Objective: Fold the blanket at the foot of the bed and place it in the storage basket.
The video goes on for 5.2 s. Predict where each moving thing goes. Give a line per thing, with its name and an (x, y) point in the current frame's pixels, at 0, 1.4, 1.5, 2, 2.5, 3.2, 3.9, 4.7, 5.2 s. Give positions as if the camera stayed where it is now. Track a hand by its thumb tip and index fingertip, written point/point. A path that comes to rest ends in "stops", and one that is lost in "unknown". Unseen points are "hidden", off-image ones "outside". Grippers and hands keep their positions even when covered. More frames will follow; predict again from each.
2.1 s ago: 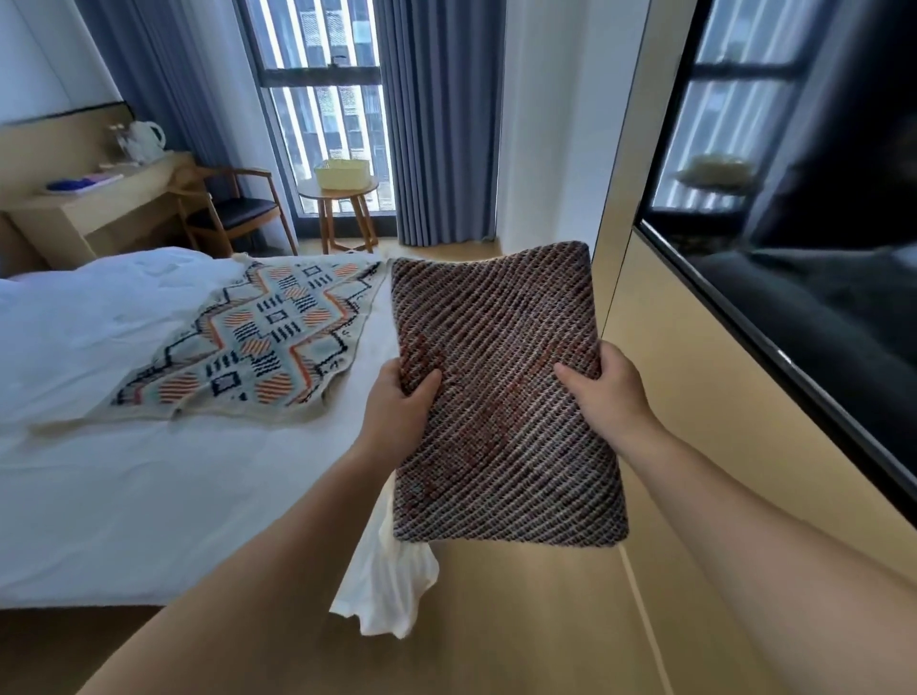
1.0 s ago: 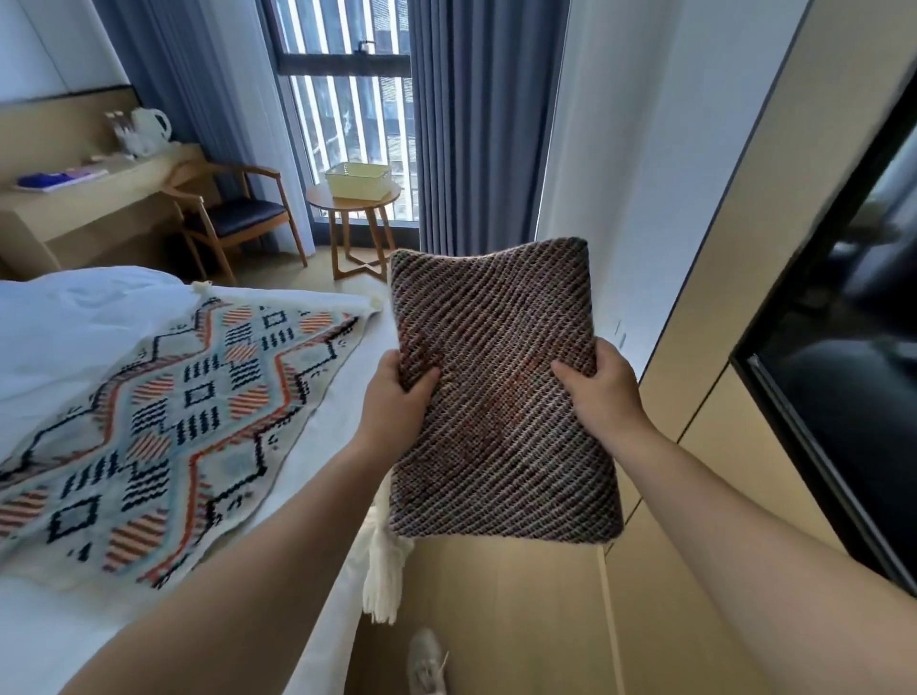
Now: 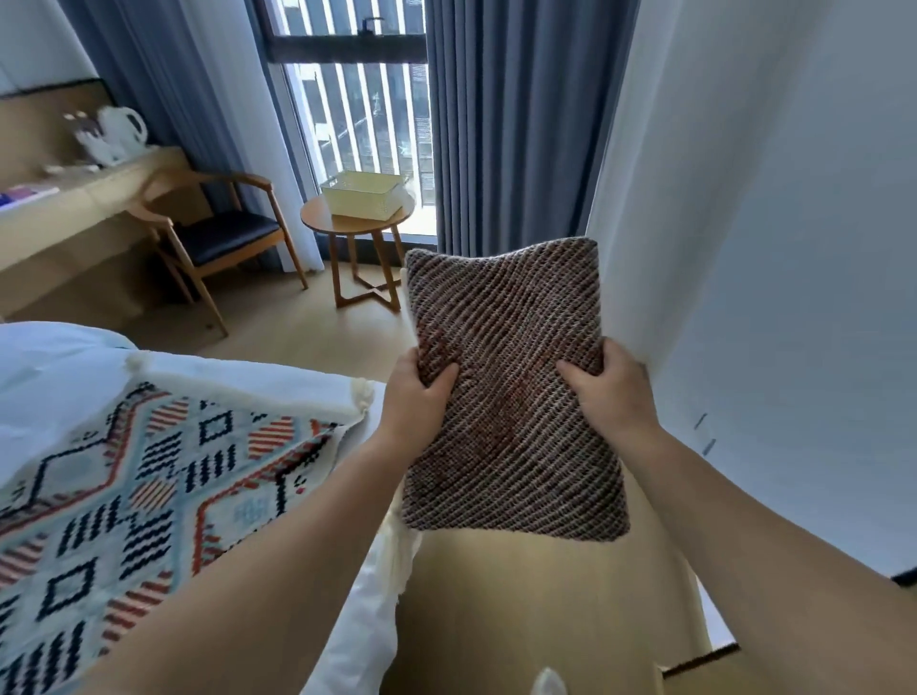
patterned knit blanket with tassels: (510, 390) (445, 179) (443, 175) (447, 144) (425, 130) (381, 108) (363, 163) (367, 201) (364, 201)
left hand: (455, 365)/(444, 352) (414, 169)/(409, 163) (415, 166)/(408, 162) (424, 140)/(416, 136) (404, 126)/(398, 123) (361, 103)/(356, 103) (349, 164)/(346, 169) (357, 198)/(345, 202) (370, 200)/(358, 204)
right hand: (557, 360)/(570, 345) (471, 161)/(473, 155) (469, 158)/(470, 153) (466, 128)/(464, 121) (440, 115)/(438, 108) (393, 94)/(391, 90) (368, 150)/(364, 149) (361, 195)/(354, 192) (380, 200)/(371, 198)

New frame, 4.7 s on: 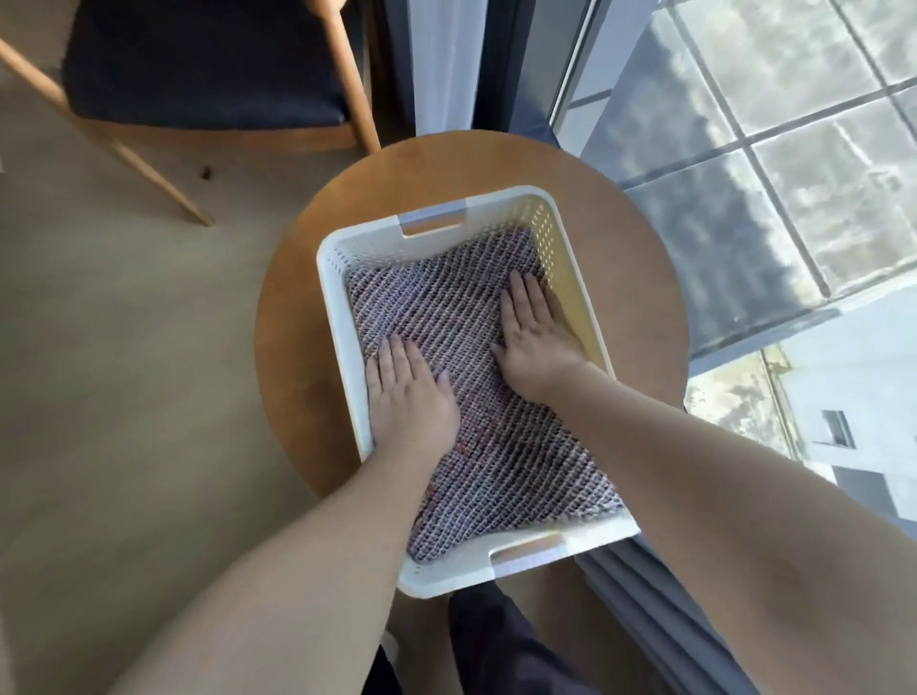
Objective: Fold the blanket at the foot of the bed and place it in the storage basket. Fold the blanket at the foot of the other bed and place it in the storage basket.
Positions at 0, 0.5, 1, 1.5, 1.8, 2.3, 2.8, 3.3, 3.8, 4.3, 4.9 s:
patterned knit blanket with tassels: (476, 384) (463, 379) (425, 404) (425, 404) (425, 404) hidden hidden hidden hidden hidden hidden
left hand: (439, 366)/(401, 332) (455, 426)/(421, 387) (226, 552)/(244, 506) outside unknown
right hand: (491, 336)/(505, 284) (499, 441)/(512, 376) (395, 474)/(389, 454) outside unknown

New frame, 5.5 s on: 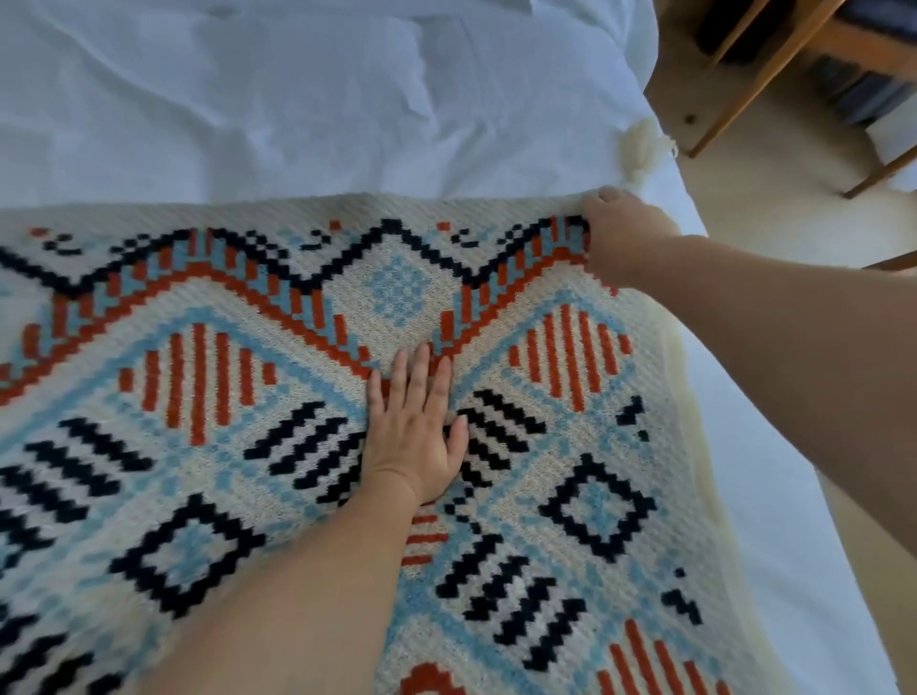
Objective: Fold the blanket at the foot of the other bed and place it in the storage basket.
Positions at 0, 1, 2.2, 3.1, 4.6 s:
patterned knit blanket with tassels: (244, 516) (262, 550) outside outside hidden
left hand: (462, 410)/(437, 351) (470, 400)/(476, 395) outside outside unknown
right hand: (599, 251)/(588, 205) (754, 382)/(726, 396) outside outside unknown

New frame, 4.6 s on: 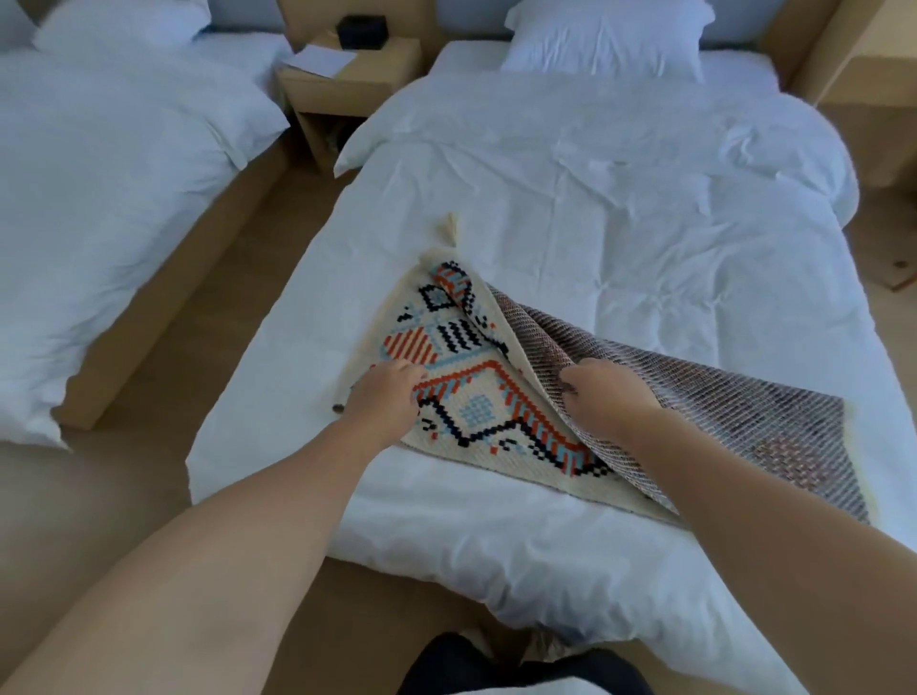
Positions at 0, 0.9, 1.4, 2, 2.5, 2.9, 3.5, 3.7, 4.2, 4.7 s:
patterned knit blanket with tassels: (595, 408) (535, 371) (542, 369) (533, 371) (527, 393) (515, 390) (493, 385) (492, 392) (538, 401) (582, 417)
left hand: (407, 387)/(423, 366) (443, 291)/(462, 282) (458, 301)/(469, 301) (377, 333)/(375, 333) (354, 404)/(346, 403) (358, 403)/(350, 397) (293, 371)/(312, 367) (279, 380)/(295, 381) (382, 426)/(398, 414) (540, 490)/(551, 478)
right hand: (572, 387)/(575, 399) (499, 331)/(507, 328) (489, 338)/(488, 345) (482, 385)/(467, 377) (464, 436)/(453, 434) (435, 456)/(452, 435) (430, 420)/(428, 418) (429, 439)/(423, 427) (511, 479)/(507, 472) (717, 575)/(712, 578)

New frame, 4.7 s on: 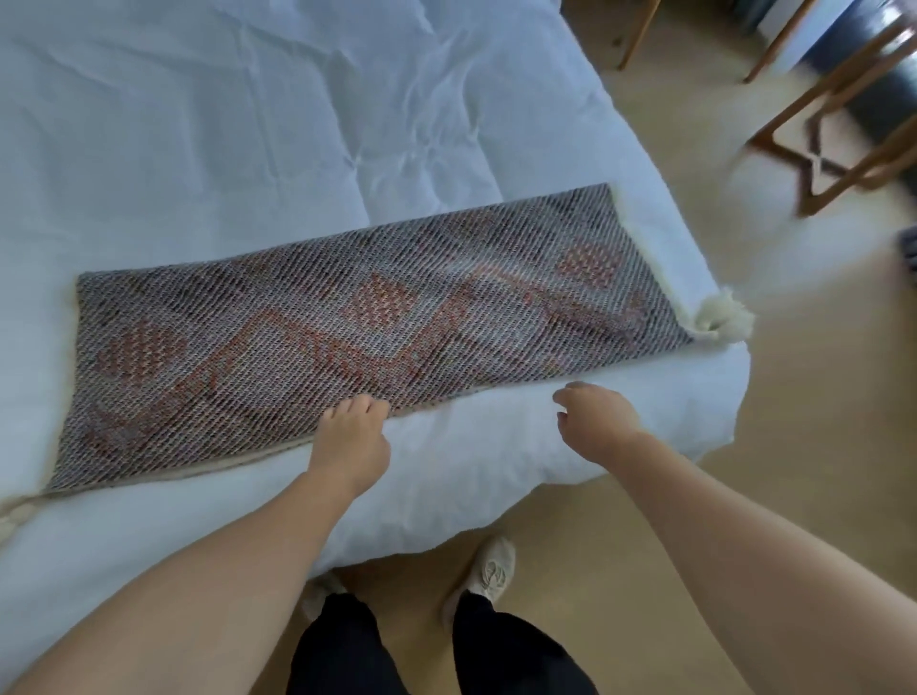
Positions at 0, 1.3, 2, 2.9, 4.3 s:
patterned knit blanket with tassels: (380, 327) (492, 278) (465, 284) (381, 322) (139, 353)
left hand: (372, 430)/(381, 408) (684, 285)/(647, 282) (635, 301)/(625, 295) (355, 357)/(360, 354) (1, 428)/(23, 431)
right hand: (562, 407)/(560, 411) (647, 196)/(634, 184) (617, 166)/(607, 166) (506, 111)/(484, 123) (77, 167)/(84, 185)

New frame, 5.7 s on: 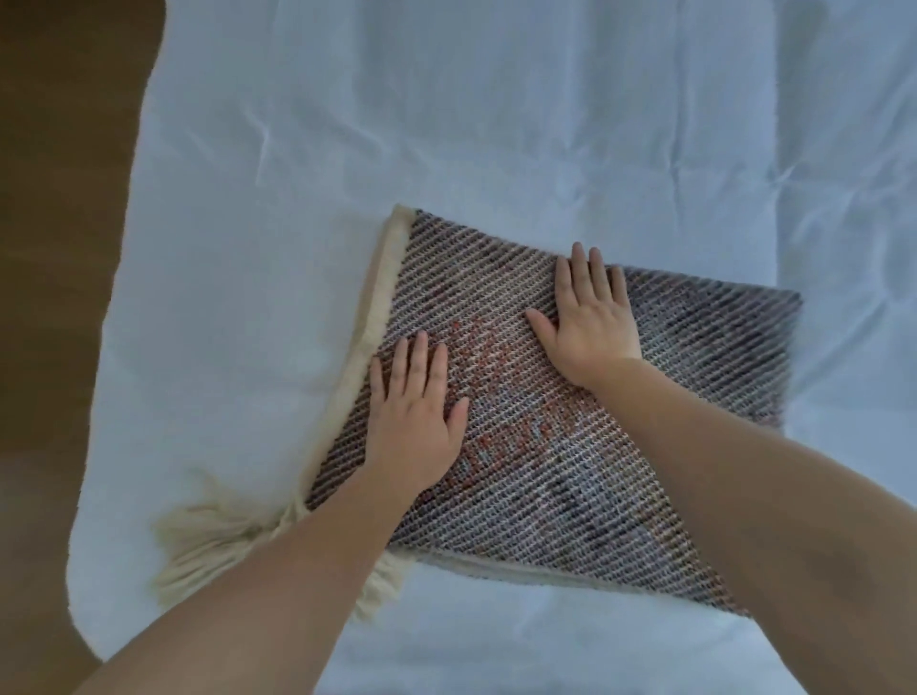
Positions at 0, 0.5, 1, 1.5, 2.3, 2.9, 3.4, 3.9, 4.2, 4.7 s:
patterned knit blanket with tassels: (552, 423) (566, 414) (566, 414) (586, 432) (478, 435) (449, 397) (444, 401) (444, 391) (444, 391) (453, 396)
left hand: (462, 397)/(435, 347) (562, 358)/(532, 300) (617, 411)/(598, 351) (638, 509)/(605, 445) (439, 487)/(419, 430) (320, 448)/(327, 414) (420, 321)/(425, 262) (441, 298)/(435, 243) (415, 379)/(403, 317) (410, 347)/(385, 344)
right hand: (536, 306)/(572, 254) (703, 332)/(756, 300) (686, 494)/(722, 454) (772, 429)/(761, 424) (468, 350)/(479, 344) (366, 319)/(378, 329) (467, 303)/(504, 255) (492, 336)/(544, 305) (458, 466)/(515, 427) (508, 427)/(534, 417)

